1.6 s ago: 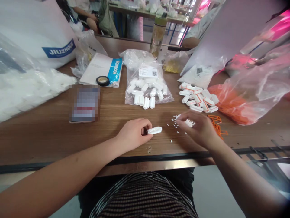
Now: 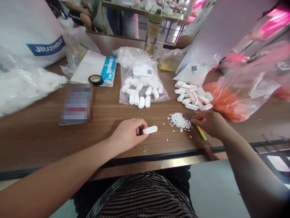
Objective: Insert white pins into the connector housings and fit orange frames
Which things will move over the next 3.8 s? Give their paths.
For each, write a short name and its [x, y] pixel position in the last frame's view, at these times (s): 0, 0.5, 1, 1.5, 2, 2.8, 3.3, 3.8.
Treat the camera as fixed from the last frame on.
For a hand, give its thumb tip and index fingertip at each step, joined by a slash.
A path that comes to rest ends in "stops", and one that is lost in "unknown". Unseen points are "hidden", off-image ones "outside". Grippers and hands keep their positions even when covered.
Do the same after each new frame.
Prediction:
right hand: [192, 120]/[193, 121] [192, 121]/[191, 123] [194, 120]/[193, 121] [192, 118]/[193, 120] [192, 119]/[192, 120] [194, 119]/[194, 121] [154, 128]/[154, 131] [153, 127]/[154, 129]

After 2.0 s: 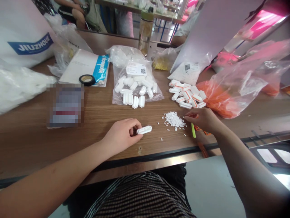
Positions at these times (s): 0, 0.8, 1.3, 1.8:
right hand: [186, 117]/[186, 118] [188, 117]/[188, 119] [147, 128]/[148, 131] [147, 127]/[148, 129]

